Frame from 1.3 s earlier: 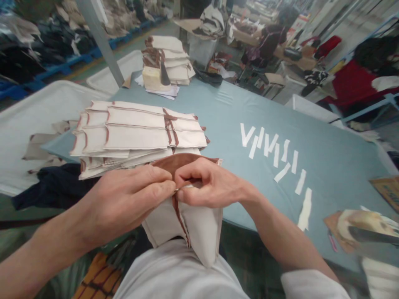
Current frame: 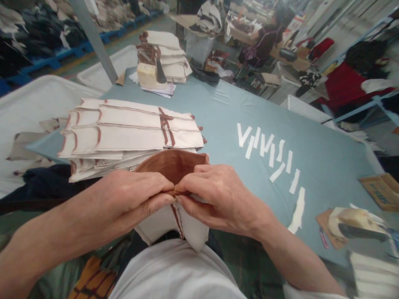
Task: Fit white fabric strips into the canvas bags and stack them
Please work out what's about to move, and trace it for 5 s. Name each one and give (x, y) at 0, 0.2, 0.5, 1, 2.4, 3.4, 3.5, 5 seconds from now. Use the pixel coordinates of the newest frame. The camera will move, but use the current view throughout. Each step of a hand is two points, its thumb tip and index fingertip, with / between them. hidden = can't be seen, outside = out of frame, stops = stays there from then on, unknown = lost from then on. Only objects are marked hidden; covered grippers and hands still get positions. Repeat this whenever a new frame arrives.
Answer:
cream canvas bag with brown lining: (175, 206) (177, 205) (177, 206) (180, 205) (186, 203) (183, 208) (181, 208) (187, 213)
left hand: (168, 194)/(166, 210) (168, 194)/(158, 212) (166, 207)/(154, 226) (162, 196)/(140, 219) (183, 184)/(180, 194) (168, 184)/(169, 196) (166, 184)/(170, 194) (178, 191)/(183, 199)
right hand: (177, 194)/(181, 202) (180, 198)/(185, 204) (187, 200)/(195, 203) (202, 180)/(203, 182) (189, 186)/(194, 186) (183, 190)/(186, 189) (184, 190)/(187, 191) (193, 193)/(195, 200)

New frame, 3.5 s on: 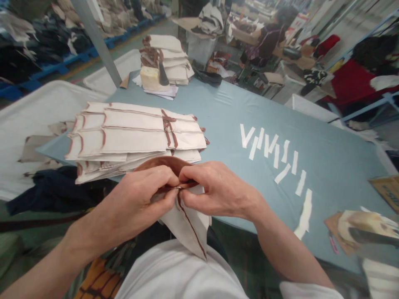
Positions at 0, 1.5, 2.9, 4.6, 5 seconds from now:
cream canvas bag with brown lining: (184, 212) (190, 217) (180, 227) (196, 214) (223, 217)
left hand: (169, 187)/(173, 197) (180, 194)/(186, 203) (173, 206)/(171, 223) (162, 183)/(158, 205) (200, 189)/(197, 189)
right hand: (187, 193)/(190, 194) (196, 197)/(198, 203) (185, 210)/(194, 220) (238, 187)/(237, 188) (213, 197)/(227, 189)

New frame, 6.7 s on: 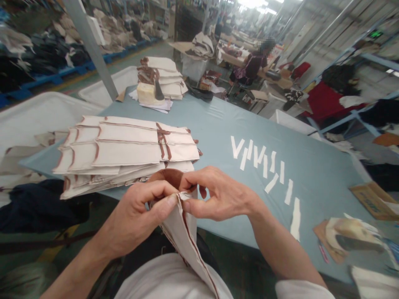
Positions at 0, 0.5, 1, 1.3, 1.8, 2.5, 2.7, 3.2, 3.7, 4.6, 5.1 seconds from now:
cream canvas bag with brown lining: (182, 226) (184, 227) (181, 228) (180, 230) (179, 230) (172, 226) (172, 226) (173, 228) (174, 231) (181, 228) (181, 223)
left hand: (174, 196)/(176, 215) (178, 202)/(173, 222) (175, 205)/(178, 222) (178, 208)/(172, 227) (164, 210)/(168, 223) (157, 206)/(174, 211) (158, 208)/(176, 207) (163, 212)/(173, 208) (170, 212)/(166, 223) (179, 214)/(160, 232) (180, 219)/(162, 240)
right hand: (184, 206)/(188, 203) (186, 205)/(188, 208) (181, 205)/(188, 211) (179, 211)/(189, 217) (178, 208)/(182, 211) (173, 206)/(178, 209) (169, 211)/(177, 212) (181, 216)/(182, 217) (181, 215)/(184, 222) (183, 215)/(192, 225) (185, 219)/(186, 226)

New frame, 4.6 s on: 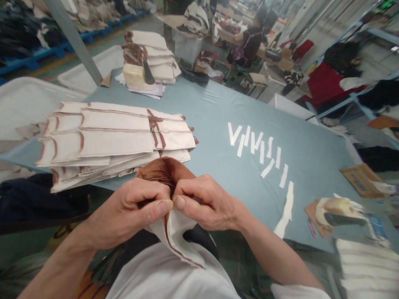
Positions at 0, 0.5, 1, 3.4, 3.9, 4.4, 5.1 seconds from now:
cream canvas bag with brown lining: (172, 216) (172, 211) (176, 214) hidden hidden (186, 173) (186, 177)
white fabric strip: (231, 133) (231, 133) (231, 133) (231, 133) (230, 134) (213, 173) (212, 176)
white fabric strip: (237, 135) (237, 135) (237, 135) (237, 135) (237, 134) (221, 171) (222, 173)
left hand: (170, 201)/(149, 222) (171, 207)/(152, 229) (177, 228)/(154, 253) unknown
right hand: (173, 203)/(184, 212) (175, 207)/(178, 214) (185, 210)/(186, 207) (229, 139)/(232, 137) (230, 144)/(233, 142) (218, 187)/(221, 186) (212, 176)/(215, 173)

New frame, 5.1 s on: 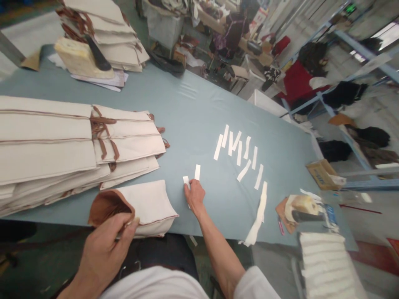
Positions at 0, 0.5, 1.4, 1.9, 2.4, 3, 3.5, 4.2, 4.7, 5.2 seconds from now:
cream canvas bag with brown lining: (135, 209) (133, 217) outside outside outside outside (70, 287) (38, 277) (62, 257) (52, 266)
white fabric strip: (186, 184) (183, 190) (50, 294) outside outside (52, 270) (57, 260) (72, 245) (93, 226) (86, 224)
left hand: (134, 221)/(134, 223) (131, 215)/(133, 203) (62, 293)/(78, 286) (42, 298)/(65, 264) (56, 294)/(72, 283) (70, 275)/(73, 265) (80, 258)/(78, 264) outside/(20, 261) (59, 234)/(53, 256) (36, 226)/(66, 246)
right hand: (185, 185)/(189, 182) (184, 192)/(183, 194) (88, 286)/outside outside outside (90, 266)/(73, 270) (35, 281)/(92, 245) (104, 238)/(104, 243) (94, 230)/(107, 234) (96, 219)/(107, 230)

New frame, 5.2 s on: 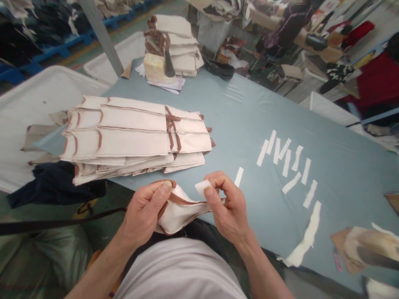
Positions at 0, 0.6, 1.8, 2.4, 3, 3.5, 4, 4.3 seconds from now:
cream canvas bag with brown lining: (178, 211) (169, 211) (168, 209) (171, 207) (174, 206) (180, 221) (191, 251) (188, 265)
white fabric strip: (203, 189) (182, 199) (185, 196) (185, 195) (182, 202) (188, 210) (203, 259) (196, 269)
left hand: (173, 182)/(177, 202) (173, 182)/(167, 208) (172, 193)/(175, 201) (177, 193)/(180, 201) (172, 194)/(176, 207) (179, 195)/(179, 209) (183, 218)/(193, 233) (176, 225)/(186, 229)
right hand: (205, 187)/(208, 198) (178, 195)/(186, 202) (176, 190)/(183, 197) (179, 188)/(187, 196) (169, 193)/(186, 198) (181, 188)/(193, 200) (179, 230)/(180, 214) (186, 227)/(207, 233)

